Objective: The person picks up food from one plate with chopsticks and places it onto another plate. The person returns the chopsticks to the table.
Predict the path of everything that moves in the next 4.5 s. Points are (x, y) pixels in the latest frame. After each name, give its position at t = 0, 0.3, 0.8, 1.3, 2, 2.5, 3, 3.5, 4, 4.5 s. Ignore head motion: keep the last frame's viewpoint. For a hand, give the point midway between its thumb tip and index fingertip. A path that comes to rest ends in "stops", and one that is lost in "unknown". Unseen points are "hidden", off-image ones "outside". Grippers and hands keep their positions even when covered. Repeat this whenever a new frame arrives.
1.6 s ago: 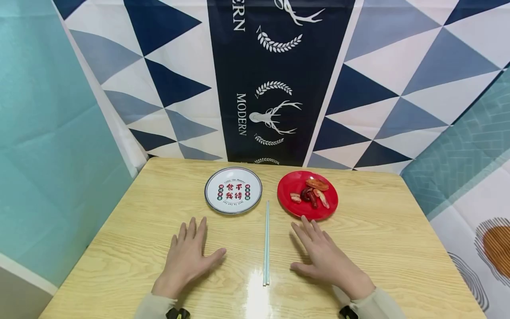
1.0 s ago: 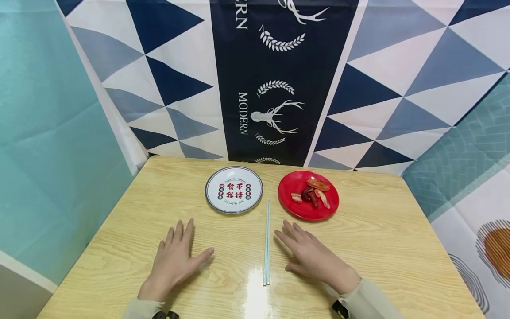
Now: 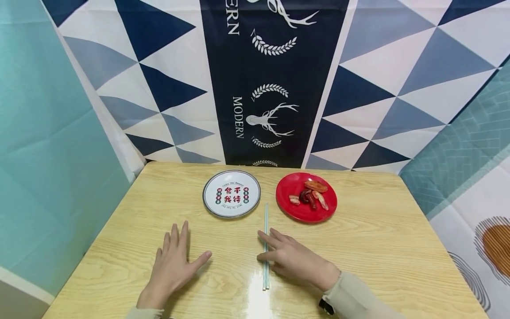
pair of pale green chopsticks: (266, 246) (264, 246) (265, 247) (265, 249) (267, 249) (267, 249) (268, 248) (268, 243) (273, 236) (291, 228)
right hand: (272, 263) (267, 268) (267, 270) (268, 269) (267, 270) (264, 269) (265, 263) (264, 253) (274, 240) (296, 228)

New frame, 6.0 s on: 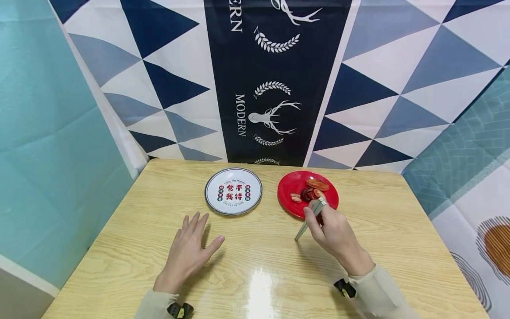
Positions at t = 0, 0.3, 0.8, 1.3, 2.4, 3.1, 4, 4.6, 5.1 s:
pair of pale green chopsticks: (311, 219) (312, 221) (315, 221) (318, 226) (334, 219) (337, 215) (325, 216) (321, 222) (321, 225)
right hand: (316, 213) (313, 216) (315, 218) (320, 222) (340, 214) (344, 212) (333, 209) (328, 215) (329, 217)

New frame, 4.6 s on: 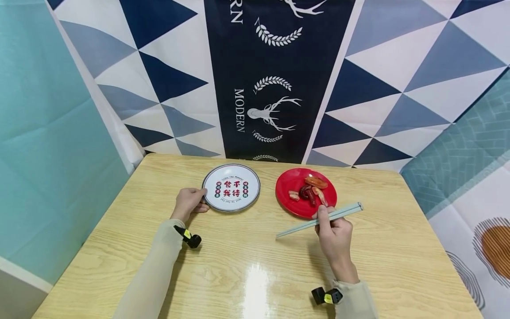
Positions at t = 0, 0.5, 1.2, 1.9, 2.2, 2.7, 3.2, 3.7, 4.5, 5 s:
pair of pale green chopsticks: (320, 221) (319, 224) (317, 224) (319, 221) (319, 222) (319, 222) (332, 219) (356, 213) (384, 213) (379, 211)
right hand: (326, 214) (328, 216) (324, 217) (325, 214) (325, 215) (325, 215) (338, 212) (360, 207) (389, 205) (382, 203)

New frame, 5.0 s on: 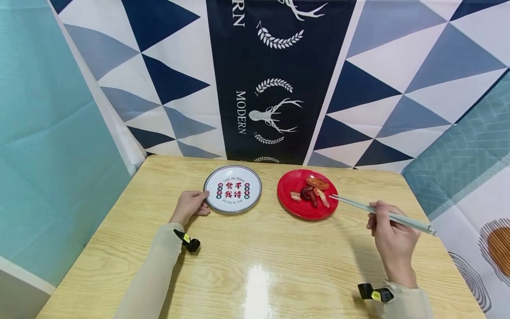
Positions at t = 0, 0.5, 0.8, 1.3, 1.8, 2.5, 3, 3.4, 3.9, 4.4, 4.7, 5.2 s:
pair of pale green chopsticks: (382, 213) (370, 212) (362, 211) (357, 211) (352, 209) (351, 209) (350, 206) (352, 207) (353, 207) (354, 206) (351, 204) (349, 202)
right hand: (384, 204) (370, 206) (362, 207) (355, 209) (349, 205) (348, 205) (353, 199) (355, 201) (356, 199) (355, 199) (353, 197) (351, 196)

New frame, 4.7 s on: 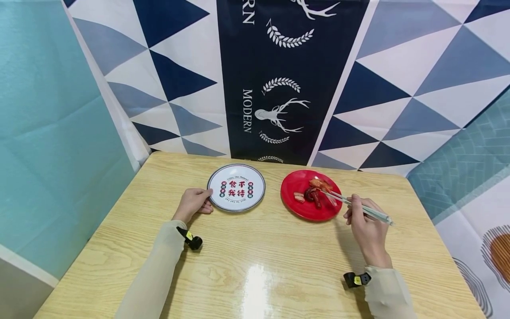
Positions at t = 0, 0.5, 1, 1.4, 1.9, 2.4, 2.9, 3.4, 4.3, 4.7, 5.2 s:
pair of pale green chopsticks: (355, 206) (354, 205) (350, 204) (348, 202) (341, 200) (333, 195) (324, 194) (311, 195) (306, 194) (304, 193) (295, 189)
long pinkish slice of meat: (328, 195) (326, 193) (322, 191) (319, 190) (315, 189) (305, 185) (294, 182) (282, 185) (278, 182) (275, 183) (267, 180)
right hand: (358, 200) (356, 199) (352, 196) (349, 196) (343, 194) (332, 191) (322, 188) (309, 191) (304, 191) (301, 190) (292, 187)

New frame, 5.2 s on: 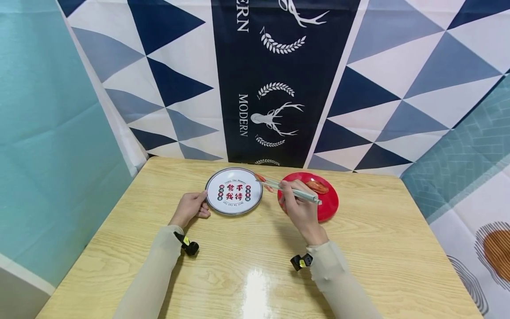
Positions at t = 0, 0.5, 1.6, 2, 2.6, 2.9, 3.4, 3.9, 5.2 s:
pair of pale green chopsticks: (291, 191) (282, 192) (267, 201) (264, 203) (261, 204) (260, 205) (258, 206) (257, 207) (250, 209)
long pinkish slice of meat: (264, 183) (256, 184) (246, 193) (244, 195) (241, 195) (240, 197) (237, 198) (236, 198) (233, 201)
right hand: (289, 188) (280, 191) (265, 201) (262, 203) (258, 205) (257, 206) (254, 206) (253, 208) (247, 210)

